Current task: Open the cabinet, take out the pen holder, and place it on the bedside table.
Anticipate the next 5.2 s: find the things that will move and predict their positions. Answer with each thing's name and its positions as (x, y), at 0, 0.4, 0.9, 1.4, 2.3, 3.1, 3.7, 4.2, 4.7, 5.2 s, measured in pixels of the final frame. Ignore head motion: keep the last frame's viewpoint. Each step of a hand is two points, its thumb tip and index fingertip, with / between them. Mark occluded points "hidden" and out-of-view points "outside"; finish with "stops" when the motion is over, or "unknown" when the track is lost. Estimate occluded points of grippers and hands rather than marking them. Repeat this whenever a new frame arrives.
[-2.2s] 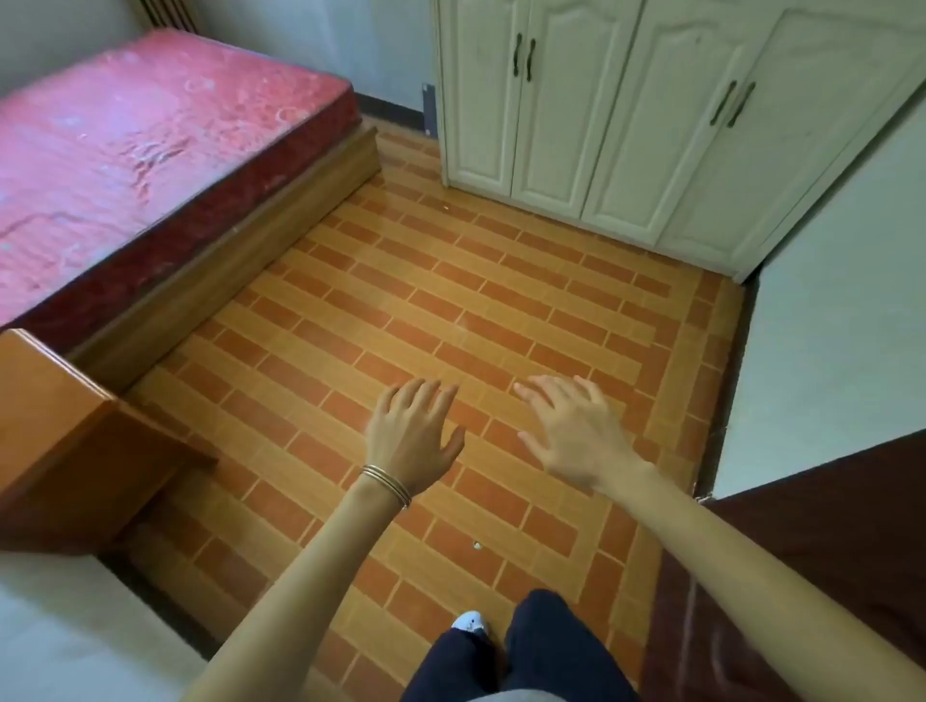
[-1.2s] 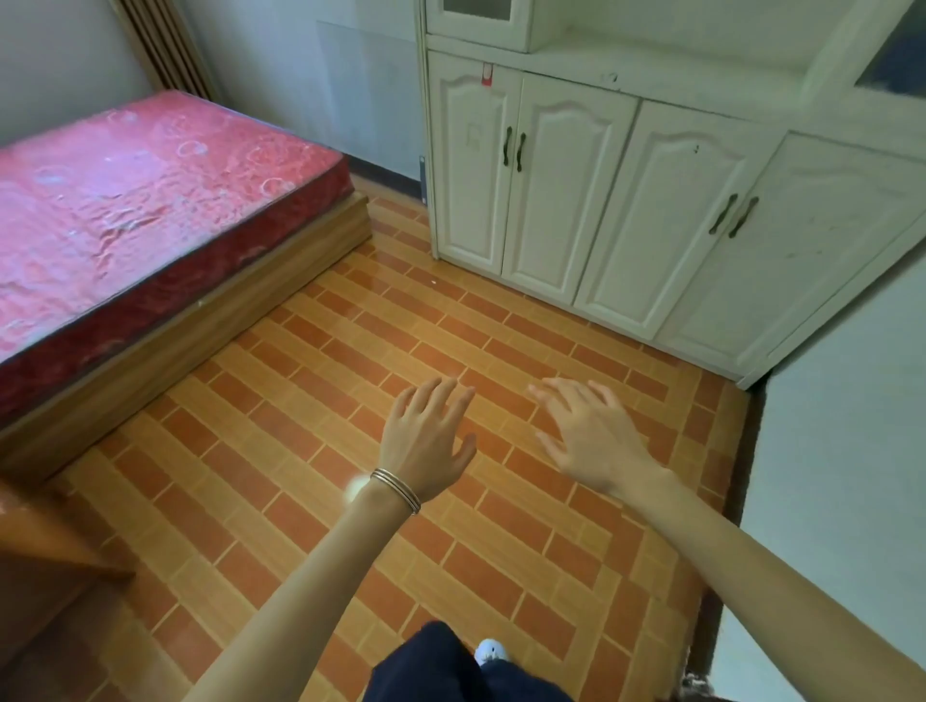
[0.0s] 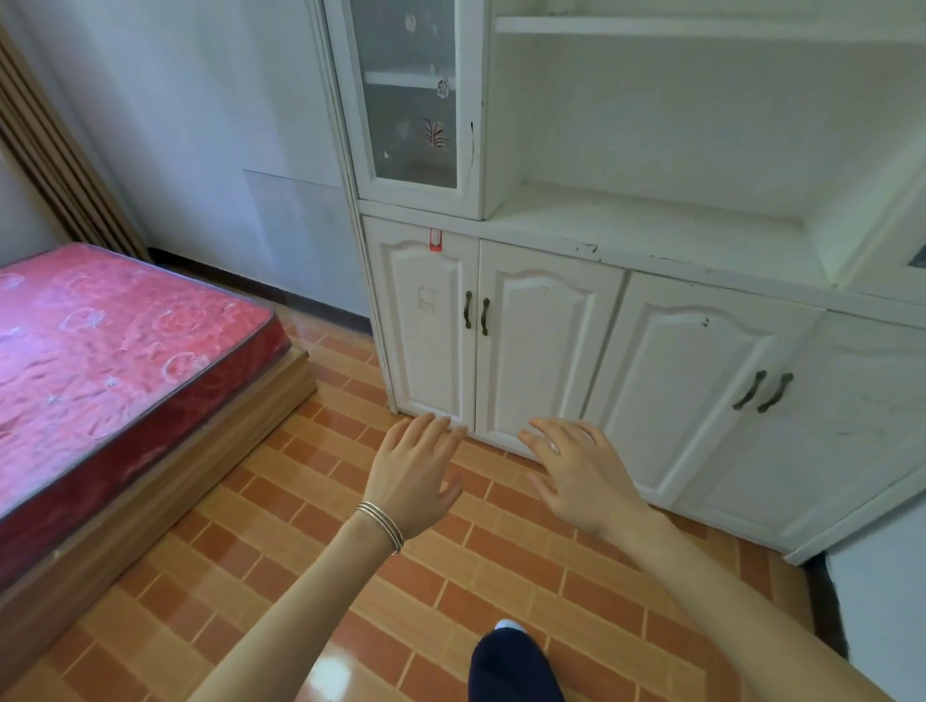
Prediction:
white glass-paneled cabinet door: (409, 98) (409, 98) (409, 98) (409, 98) (404, 75) (337, 66) (286, 78) (270, 79) (246, 33) (246, 33)
left hand: (459, 480)/(456, 434) (490, 304)/(483, 283) (488, 247)/(487, 231) (479, 178)/(484, 167) (451, 186)/(461, 170) (356, 200)/(371, 191) (270, 211)/(284, 189) (237, 201)/(245, 187) (308, 159)/(311, 148) (375, 50)/(375, 34)
right hand: (531, 475)/(525, 436) (537, 312)/(531, 282) (528, 247)/(526, 227) (521, 199)/(523, 177) (492, 190)/(490, 183) (412, 206)/(411, 199) (344, 216)/(343, 202) (323, 204)/(319, 184) (353, 145)/(357, 133) (411, 39)/(416, 22)

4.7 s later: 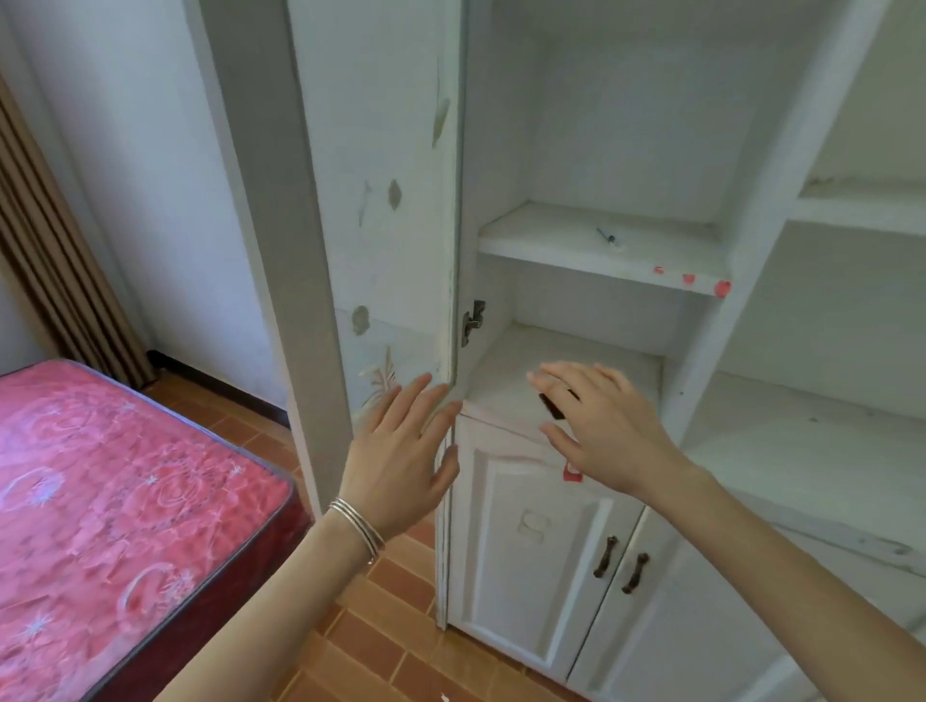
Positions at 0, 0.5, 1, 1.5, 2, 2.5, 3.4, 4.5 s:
black mesh pen holder with blue label: hidden outside outside outside outside (627, 301) hidden hidden
left hand: (455, 443)/(451, 405) (582, 242)/(575, 212) (617, 45)/outside (617, 1)/outside outside (536, 395)/(495, 370) unknown
right hand: (546, 419)/(538, 380) (660, 231)/(654, 200) outside outside outside (652, 283)/(638, 262) unknown

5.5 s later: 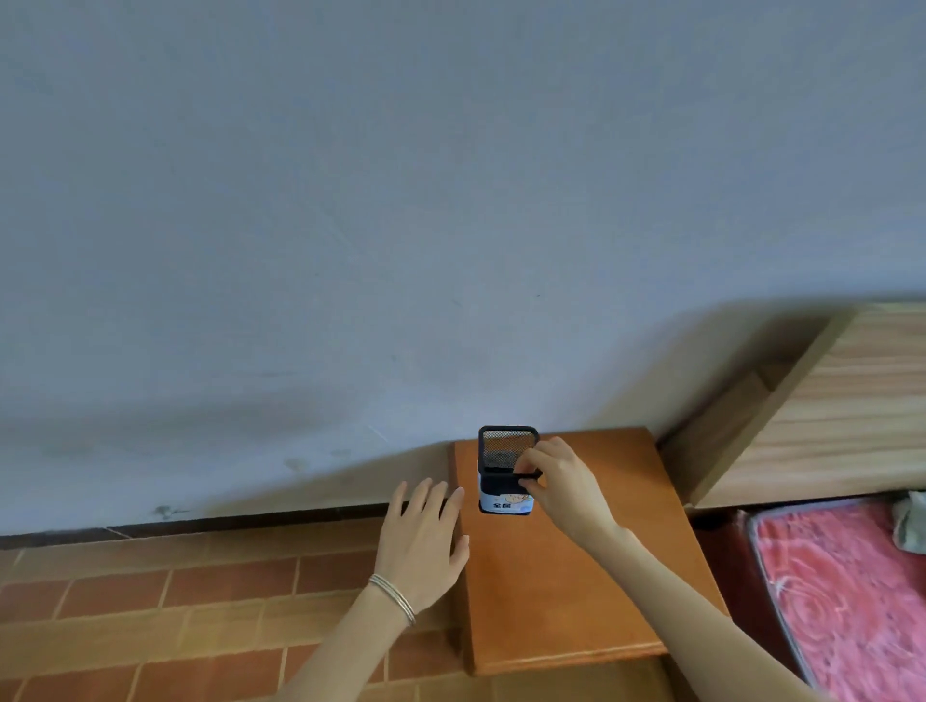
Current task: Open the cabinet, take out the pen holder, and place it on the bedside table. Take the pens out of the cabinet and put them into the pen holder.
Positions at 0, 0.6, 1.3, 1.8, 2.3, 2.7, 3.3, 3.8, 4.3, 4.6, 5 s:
black mesh pen holder with blue label: (506, 470) (480, 440) (472, 437) stops
left hand: (464, 542)/(451, 518) (469, 522)/(457, 489) (468, 512)/(457, 482) (615, 414)/(611, 384) outside unknown
right hand: (530, 481)/(523, 476) (496, 450)/(493, 448) (500, 451)/(491, 433) (672, 428)/(672, 384) outside unknown

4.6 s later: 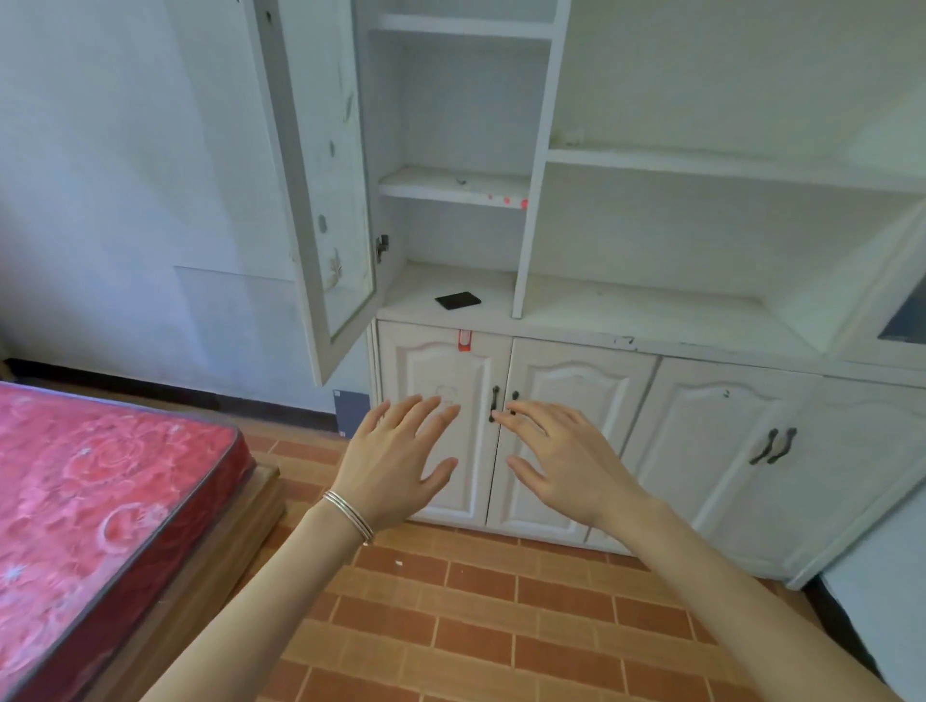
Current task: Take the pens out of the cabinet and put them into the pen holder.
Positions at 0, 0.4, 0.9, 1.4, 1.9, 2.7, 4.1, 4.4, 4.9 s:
translucent white pen: (463, 182) (463, 182) (463, 182) (463, 182) (464, 183) (445, 279) hidden hidden hidden
left hand: (454, 459)/(449, 411) (448, 365)/(442, 336) (465, 261)/(454, 245) (456, 209)/(448, 193) (444, 212)/(442, 192) (431, 305)/(409, 294) unknown
right hand: (511, 454)/(499, 416) (510, 355)/(504, 335) (507, 257)/(500, 239) (482, 203)/(480, 190) (468, 201)/(465, 189) (454, 265)/(450, 266) unknown

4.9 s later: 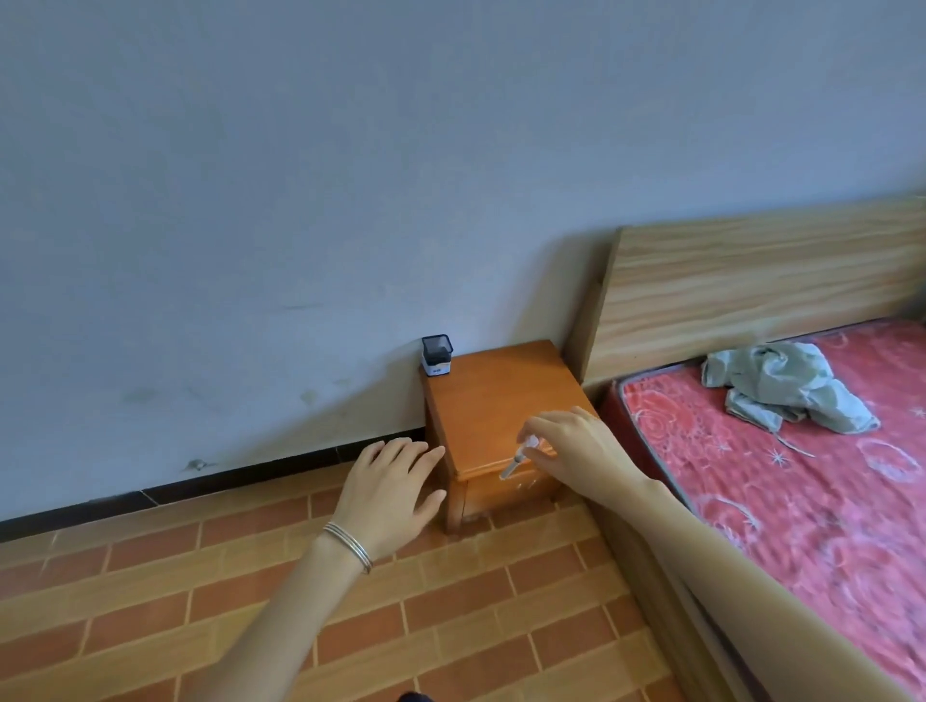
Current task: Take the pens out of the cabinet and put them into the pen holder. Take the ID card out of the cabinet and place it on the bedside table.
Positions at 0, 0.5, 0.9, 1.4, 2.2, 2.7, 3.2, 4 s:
translucent white pen: (519, 457) (460, 333) (440, 303) (438, 339) hidden hidden hidden hidden
left hand: (439, 489)/(432, 461) (415, 349)/(413, 344) (408, 323)/(408, 321) (410, 345)/(409, 342) (527, 271)/(529, 272) (607, 372)/(642, 377) outside unknown
right hand: (521, 444)/(520, 436) (463, 323)/(464, 323) (451, 300)/(450, 302) (445, 342)/(441, 344) (560, 299)/(569, 271) (614, 423)/(655, 422) outside unknown

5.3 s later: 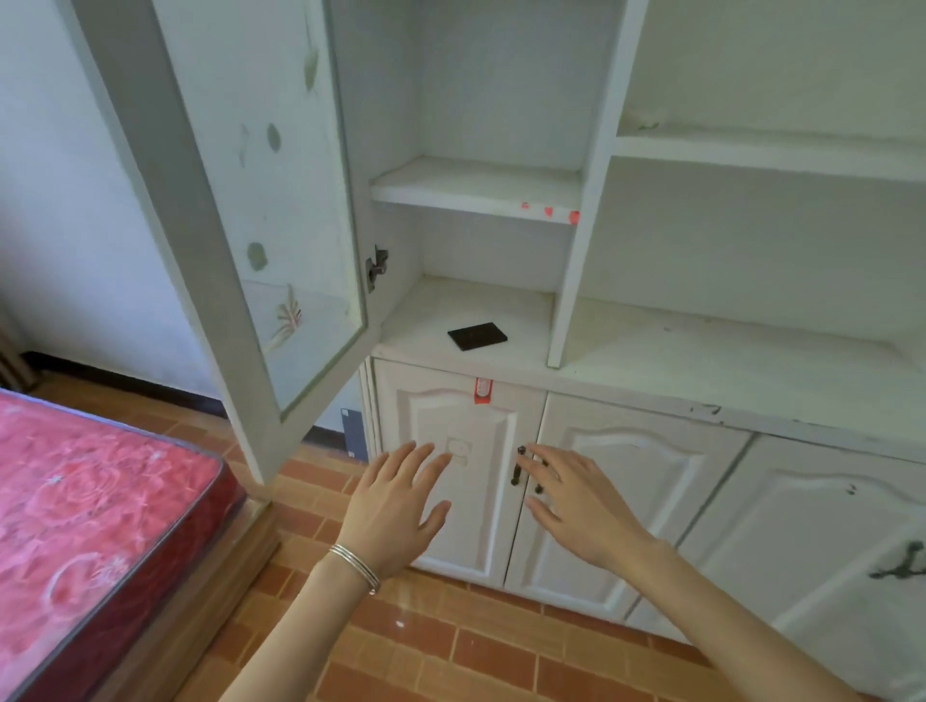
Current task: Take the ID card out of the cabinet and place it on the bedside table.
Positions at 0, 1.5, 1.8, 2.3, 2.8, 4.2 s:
dark ID card booklet: (477, 336) (475, 345) (471, 352) (466, 352) (386, 501) hidden
left hand: (447, 503)/(441, 466) (466, 397)/(469, 363) (458, 398)/(468, 367) (461, 418)/(463, 377) (382, 635)/(337, 605) unknown
right hand: (527, 491)/(519, 450) (497, 348)/(492, 334) (479, 347)/(477, 339) (476, 340)/(474, 330) (383, 482)/(373, 476) unknown

